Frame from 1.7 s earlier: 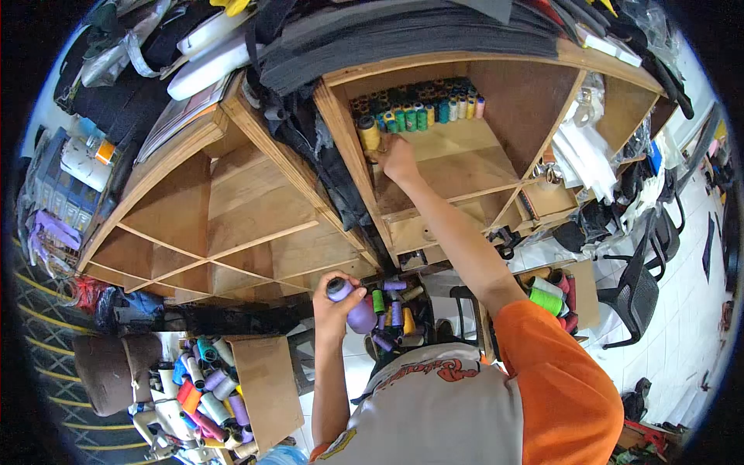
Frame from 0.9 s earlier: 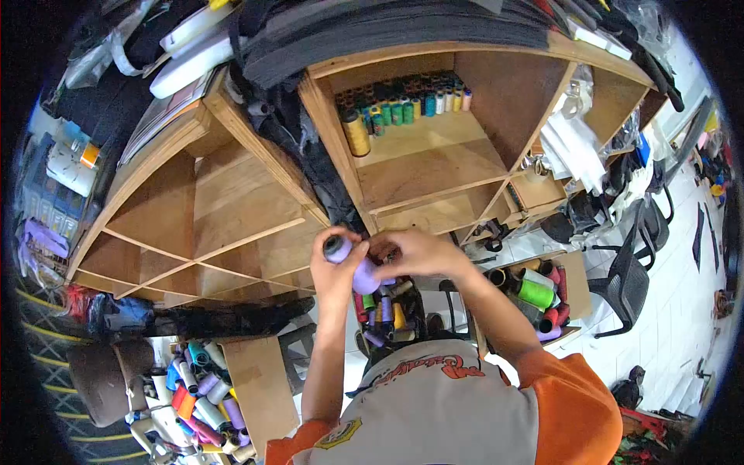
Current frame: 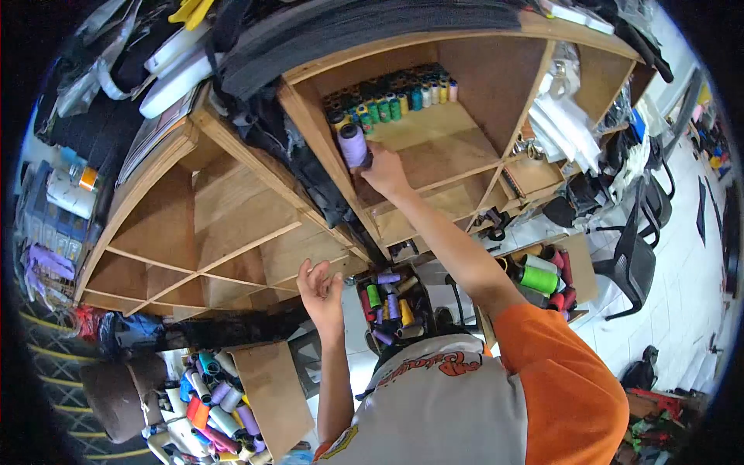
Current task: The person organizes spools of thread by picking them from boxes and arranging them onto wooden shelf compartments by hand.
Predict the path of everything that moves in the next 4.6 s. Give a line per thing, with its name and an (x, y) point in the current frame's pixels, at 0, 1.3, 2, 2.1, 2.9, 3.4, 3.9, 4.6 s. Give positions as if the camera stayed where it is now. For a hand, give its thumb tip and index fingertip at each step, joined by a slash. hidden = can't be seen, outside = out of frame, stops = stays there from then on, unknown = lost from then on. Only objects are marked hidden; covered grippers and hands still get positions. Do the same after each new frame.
neon green thread spool: (537, 278) (537, 277) (406, 182) (371, 173) (359, 169) stops
dark gray thread spool: hidden (526, 296) (401, 296) (385, 306) (373, 271) (398, 127) (361, 126) (366, 127)
left hand: (337, 276)/(309, 260) (505, 297)/(513, 279) (377, 277)/(386, 267) (359, 290)/(367, 280) (362, 259)/(357, 247) (395, 251)/(380, 230) (389, 273)/(376, 255) (502, 270)/(503, 259)
right hand: (358, 169)/(365, 142) (549, 288)/(545, 269) (406, 206)/(414, 190) (373, 197)/(385, 173) (390, 286)/(391, 258) (397, 153)/(409, 140) (366, 145)/(371, 130) (541, 268)/(541, 254)

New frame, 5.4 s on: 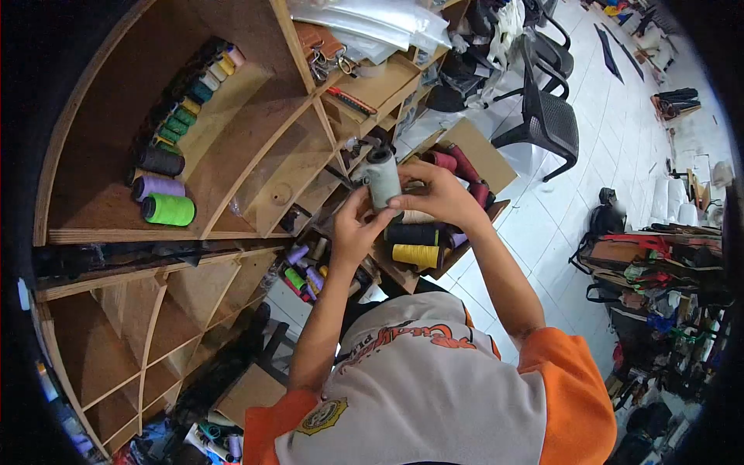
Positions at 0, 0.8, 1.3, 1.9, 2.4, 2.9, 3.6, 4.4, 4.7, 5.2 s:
pale gray thread spool: (384, 180) (354, 173) (336, 183) (335, 221) (313, 242) (312, 211) (262, 232) (232, 279) (239, 292) (240, 290)
bright red thread spool: (462, 213) (462, 213) (462, 213) (462, 213) (462, 213) (462, 213) (466, 201) (193, 126) (174, 133) (168, 136)
left hand: (392, 210)/(381, 183) (332, 211)/(334, 204) (315, 218)/(294, 176) (317, 261)/(317, 243) (290, 215)/(300, 210) (335, 235)/(337, 221) (276, 247)/(271, 229) (250, 289)/(240, 270) (255, 302)/(247, 284) (258, 298)/(247, 283)
right hand: (394, 203)/(390, 173) (367, 212)/(365, 185) (358, 232)/(360, 187) (378, 245)/(365, 195) (363, 281)/(348, 205) (343, 251)/(347, 213) (448, 210)/(471, 212) (201, 154)/(207, 129) (182, 147)/(182, 130) (191, 142)/(188, 131)

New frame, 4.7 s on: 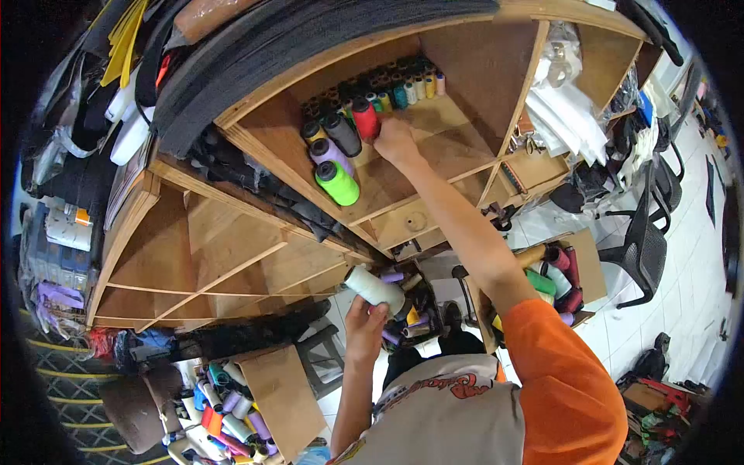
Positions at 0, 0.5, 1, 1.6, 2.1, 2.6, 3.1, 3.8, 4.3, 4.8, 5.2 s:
pale gray thread spool: (374, 289) (375, 288) (377, 233) (381, 109) stops
cream thread spool: (532, 301) (532, 301) (532, 301) (532, 301) (532, 301) (534, 297) (551, 294) (437, 279) (390, 295) (368, 302) (394, 280)
yellow thread spool: (511, 328) (511, 328) (511, 328) (511, 328) (511, 328) (511, 328) (511, 328) (505, 324) (422, 108) (398, 97) (399, 100)
left hand: (383, 305)/(378, 285) (386, 303)/(378, 285) (390, 258)/(365, 228) (394, 290)/(368, 262) (420, 296)/(415, 282) (496, 300)/(498, 288) (514, 311)/(513, 296) (438, 282)/(436, 274) (396, 300)/(393, 290) (371, 302)/(372, 298) (400, 287)/(396, 276)
right hand: (367, 136)/(373, 122) (379, 138)/(379, 126) (396, 269)/(395, 235) (383, 134)/(393, 114) (445, 208)/(447, 196) (544, 306)/(543, 289) (546, 318)/(548, 295) (517, 340)/(518, 323) (417, 128)/(429, 107) (400, 112)/(406, 97) (424, 171)/(424, 158)

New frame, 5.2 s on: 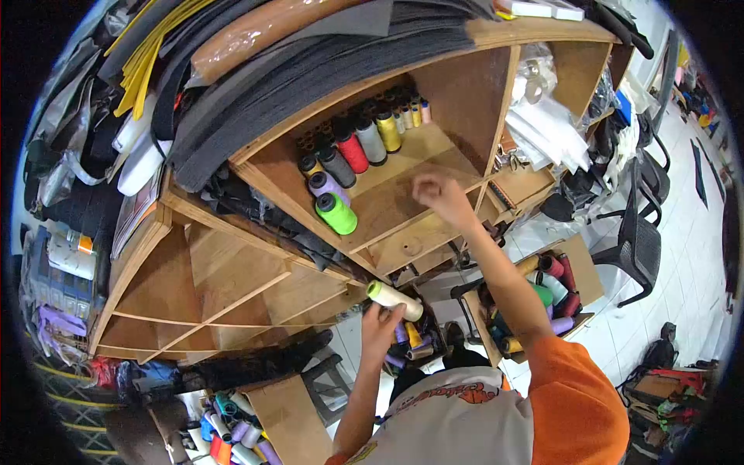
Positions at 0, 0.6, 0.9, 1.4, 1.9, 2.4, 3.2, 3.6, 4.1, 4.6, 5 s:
cream thread spool: (395, 301) (430, 141) (409, 119) stops
emerald green thread spool: (541, 295) (541, 295) (541, 295) (541, 295) (541, 295) (534, 286) (446, 304) (427, 300) (412, 312) (410, 315) (392, 291)
navy thread spool: (510, 320) (510, 320) (510, 320) (510, 320) (510, 320) (510, 320) (503, 320) (465, 158) (422, 112) stops
left hand: (401, 307)/(397, 298) (429, 273)/(403, 249) (415, 305)/(395, 286) (407, 319)/(396, 302) (440, 318)/(437, 304) (474, 316)/(472, 301) (450, 311)/(444, 298) (432, 306)/(424, 293) (421, 319)/(412, 305) (416, 321)/(407, 307) (404, 298)/(390, 283)
right hand: (416, 197)/(415, 184) (426, 168)/(435, 148) (405, 138)/(419, 120) (425, 155)/(431, 138) (552, 284)/(550, 274) (532, 300)/(539, 277) (513, 331)/(518, 314) (464, 175)/(474, 149) (415, 125)/(431, 109) (423, 131)/(439, 121) (418, 285)/(411, 258)

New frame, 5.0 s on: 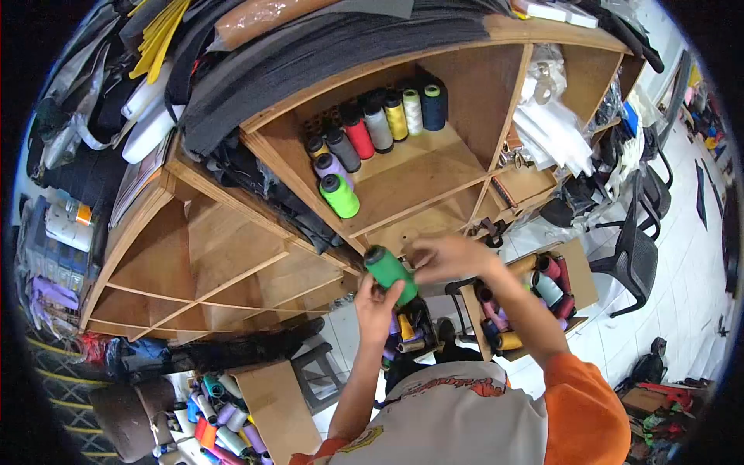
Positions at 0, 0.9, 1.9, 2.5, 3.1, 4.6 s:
emerald green thread spool: (391, 276) (358, 160) stops
maroon thread spool: (549, 266) (549, 266) (547, 264) (481, 322) (433, 322) (378, 325)
golden yellow thread spool: (495, 280) (495, 280) (495, 280) (495, 280) (492, 282) (375, 146)
left hand: (402, 284)/(389, 269) (386, 307)/(360, 286) (458, 308)/(455, 293) (472, 311)/(481, 311) (423, 316)/(432, 303) (371, 322)/(377, 309)
right hand: (417, 271)/(412, 245) (362, 183)/(370, 157) (546, 276)/(553, 257) (480, 341)/(476, 324) (499, 272)/(486, 286) (384, 164)/(385, 150)

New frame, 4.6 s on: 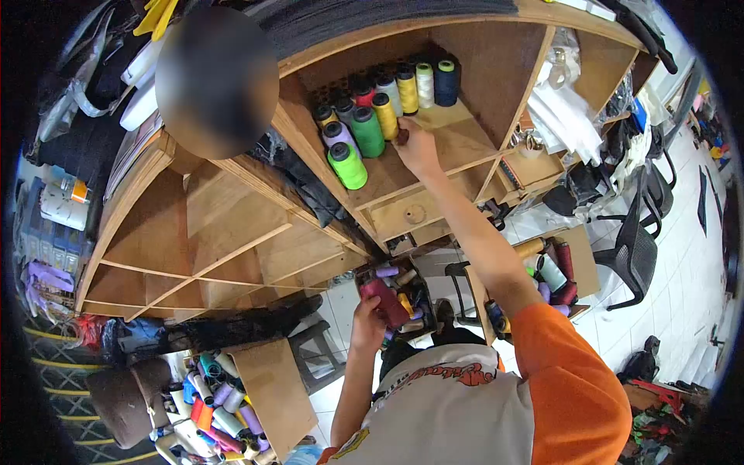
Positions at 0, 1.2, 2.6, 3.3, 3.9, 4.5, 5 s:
maroon thread spool: (384, 302) (407, 112) hidden (414, 117) stops
light blue thread spool: (551, 273) (551, 273) (553, 271) (604, 269) (550, 259) (506, 288) (443, 267)
left hand: (376, 298)/(382, 286) (407, 278)/(383, 250) (503, 293)/(505, 283) (577, 274)/(582, 260) (516, 254)/(509, 222) (517, 309)/(517, 245) (441, 269)/(436, 247)
right hand: (394, 136)/(396, 122) (407, 127)/(417, 110) (557, 286)/(567, 278) (602, 298)/(614, 271) (571, 289)/(553, 263) (536, 288)/(498, 291) (557, 298)/(562, 312)

